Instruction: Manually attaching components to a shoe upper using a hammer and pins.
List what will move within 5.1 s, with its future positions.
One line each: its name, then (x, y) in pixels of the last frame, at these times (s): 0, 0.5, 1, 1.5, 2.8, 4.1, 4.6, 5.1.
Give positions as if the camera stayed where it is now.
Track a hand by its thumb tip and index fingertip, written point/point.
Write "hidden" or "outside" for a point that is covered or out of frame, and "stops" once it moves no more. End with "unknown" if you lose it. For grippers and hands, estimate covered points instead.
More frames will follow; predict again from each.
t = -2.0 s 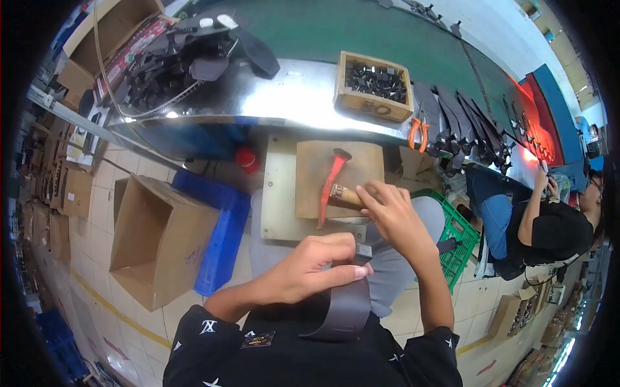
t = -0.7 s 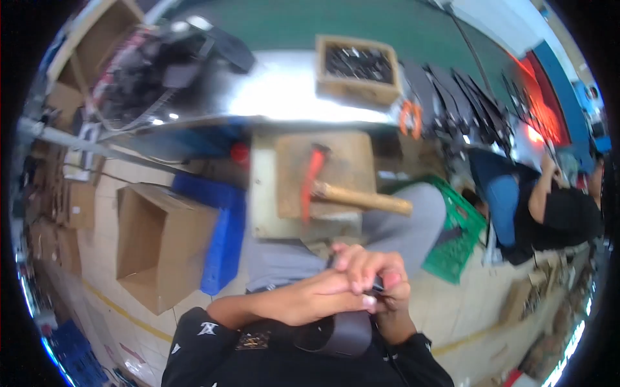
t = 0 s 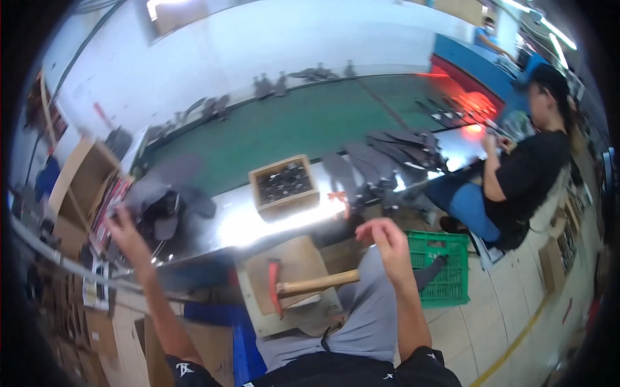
red-headed hammer with wooden handle: (300, 286) (300, 286) (300, 286) (398, 310) (393, 272) (298, 229) (285, 255) (308, 263)
dark high-heel shoe sole: (364, 163) (387, 161) (214, 249) (285, 296) (286, 292) (301, 286) (313, 299) (312, 301)
small black heel tip with pin: hidden hidden hidden hidden hidden (285, 236) (286, 246) (287, 255)
left hand: (119, 206)/(122, 204) (178, 206)/(162, 191) (219, 242)/(203, 221) (272, 239)/(263, 228) (280, 180)/(279, 176) (289, 247)/(283, 237) (288, 264)/(281, 252) (286, 263)/(284, 250)
right hand: (375, 227)/(366, 231) (388, 136)/(388, 144) (288, 269)/(294, 216) (384, 312)/(392, 310) (370, 276)/(365, 280) (292, 243)/(295, 237) (297, 261)/(287, 250) (317, 284)/(315, 266)

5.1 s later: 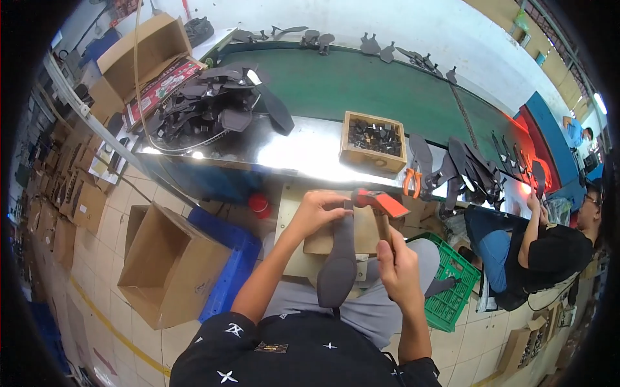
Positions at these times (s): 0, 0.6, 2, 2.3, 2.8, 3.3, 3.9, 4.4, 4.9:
red-headed hammer with wooden handle: (382, 219) (377, 216) (354, 235) stops
orange-handled pliers: (414, 176) (414, 176) (414, 173) (427, 213) (401, 274) (402, 280) (401, 285) (399, 292) (403, 291)
dark high-heel shoe sole: (340, 259) (341, 260) (339, 311) (345, 307) (354, 319) stops
small black heel tip with pin: (348, 204) (346, 208) (351, 268) (352, 261) (365, 275) (363, 276) (361, 276) (360, 278) (366, 283)
left hand: (344, 211)/(347, 198) (346, 224)/(326, 174) (352, 282)/(354, 288) (354, 273)/(359, 279) (365, 291)/(369, 294) (364, 292)/(368, 294) (361, 290)/(362, 293) (360, 291)/(360, 297) (364, 298)/(372, 302)
right hand: (381, 243)/(383, 226) (374, 241)/(377, 226) (407, 178)/(417, 177) (409, 217)/(401, 225) (401, 288)/(403, 278) (411, 297)/(407, 285) (405, 303)/(402, 291) (401, 316)/(405, 300) (404, 313)/(409, 296)

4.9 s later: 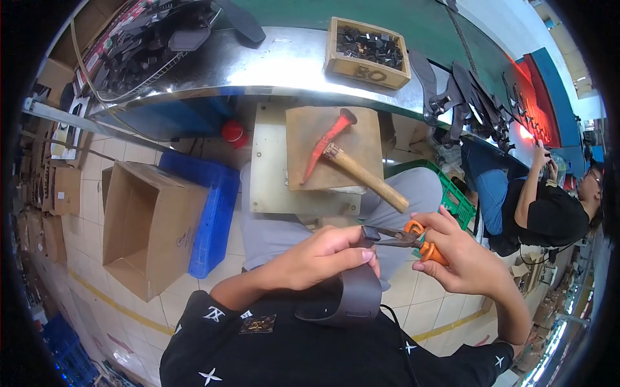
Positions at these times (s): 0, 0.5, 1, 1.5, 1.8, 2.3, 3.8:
red-headed hammer with wooden handle: (349, 164) (349, 164) (349, 164) (349, 164) (349, 164) (349, 164) (355, 182)
orange-handled pliers: (413, 240) (409, 242) (411, 237) (436, 101) (437, 98) (425, 81) (417, 79)
dark high-heel shoe sole: (358, 288) (360, 286) (356, 287) (367, 306) (323, 178) outside (171, 2)
dark high-heel shoe sole: hidden hidden hidden hidden hidden (453, 91) (299, 199)
left hand: (369, 254)/(378, 256) (368, 249)/(370, 257) (368, 253)/(367, 262) (376, 266)/(375, 276) (259, 109)/(270, 115) (203, 28)/outside (325, 119)/(317, 81)
right hand: (416, 270)/(419, 247) (405, 274)/(417, 250) (415, 262)/(424, 240) (435, 106)/(439, 104) (430, 99)/(439, 103) (414, 79)/(417, 86) (364, 207)/(380, 197)

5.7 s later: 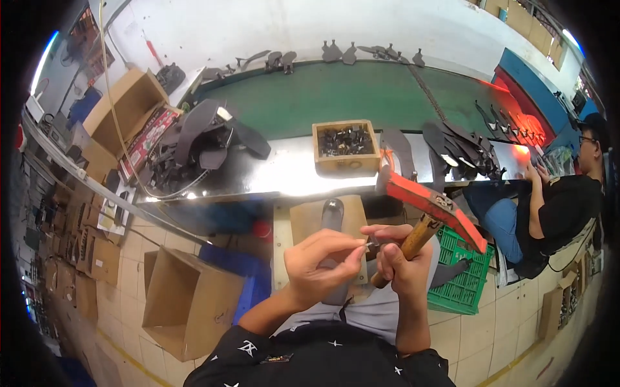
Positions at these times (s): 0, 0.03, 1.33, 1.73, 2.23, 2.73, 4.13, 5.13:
red-headed hammer with wooden handle: (422, 230) (419, 232) (337, 214) (350, 205) (365, 226) (362, 228) (334, 243) (334, 243)
orange-handled pliers: (386, 155) (386, 155) (386, 155) (386, 155) (386, 155) (386, 155) (389, 219) (388, 269)
dark high-heel shoe sole: (332, 242) (332, 242) (344, 266) (344, 266) (344, 267) (345, 266) (329, 310) (342, 316)
small black heel tip with pin: (371, 246) (369, 245) hidden (332, 216) (331, 217) (330, 218) (327, 260) (346, 270)
left hand: (357, 246)/(357, 238) (355, 248)/(356, 241) (334, 224)/(329, 211) (334, 226)/(331, 213) (332, 228)/(327, 208) (337, 232)/(320, 193) (329, 274)/(339, 279) (348, 284)/(358, 290)
right hand: (384, 247)/(380, 230) (382, 250)/(378, 232) (342, 219)/(337, 207) (350, 221)/(347, 210) (366, 249)/(364, 225) (367, 248)/(365, 225) (391, 230)/(382, 223) (420, 288)/(397, 275)

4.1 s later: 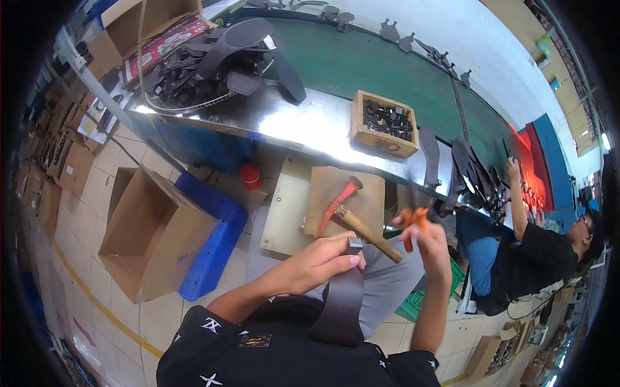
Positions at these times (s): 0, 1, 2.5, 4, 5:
orange-handled pliers: (414, 219) (408, 268) (411, 272) (403, 273) (422, 166)
dark high-heel shoe sole: (344, 298) (356, 308) (360, 306) (357, 309) (294, 131)
small black heel tip with pin: (356, 243) (371, 259) (359, 257) (361, 259) hidden
left hand: (356, 259)/(359, 266) (373, 275)/(373, 282) (363, 269)/(356, 276) (362, 272)/(364, 278) (228, 93)/(242, 107)
right hand: (413, 231)/(403, 219) (426, 296)/(412, 278) (424, 295)/(412, 286) (417, 299)/(405, 287) (424, 166)/(425, 166)

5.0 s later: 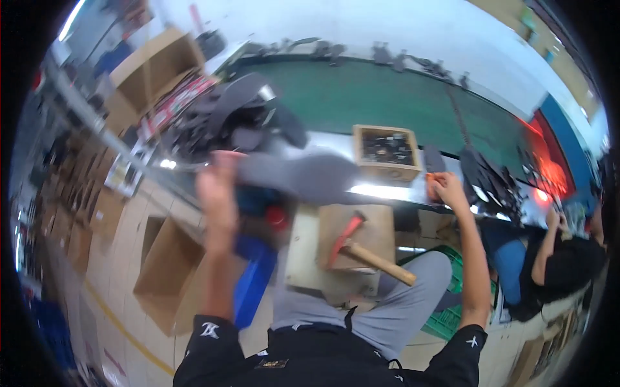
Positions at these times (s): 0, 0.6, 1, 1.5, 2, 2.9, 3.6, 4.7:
red-headed hammer with wooden handle: (363, 254) (363, 254) (363, 254) (363, 254) (449, 295) (465, 250) (462, 263) (361, 211)
orange-handled pliers: (431, 180) (441, 175) (442, 188) stops
dark high-heel shoe sole: (291, 174) (234, 94) stops
dark high-heel shoe sole: (435, 163) (435, 163) (481, 149) (344, 277) (360, 253) (360, 253) (360, 253) (356, 273)
small black heel tip with pin: hidden hidden hidden hidden hidden (417, 187) (406, 275) hidden
left hand: (223, 153)/(240, 161) (249, 153)/(233, 137) (366, 196)/(371, 163) (352, 220)/(354, 204) (372, 192)/(368, 168) (417, 183)/(419, 182) (394, 281)/(407, 260) (355, 224)/(350, 207)
right hand: (435, 180)/(437, 179) (455, 184)/(459, 188) (502, 155)/(499, 143) (374, 250)/(395, 219) (421, 304)/(426, 296) (438, 256)/(442, 241) (410, 282)/(413, 271) (369, 222)/(366, 208)

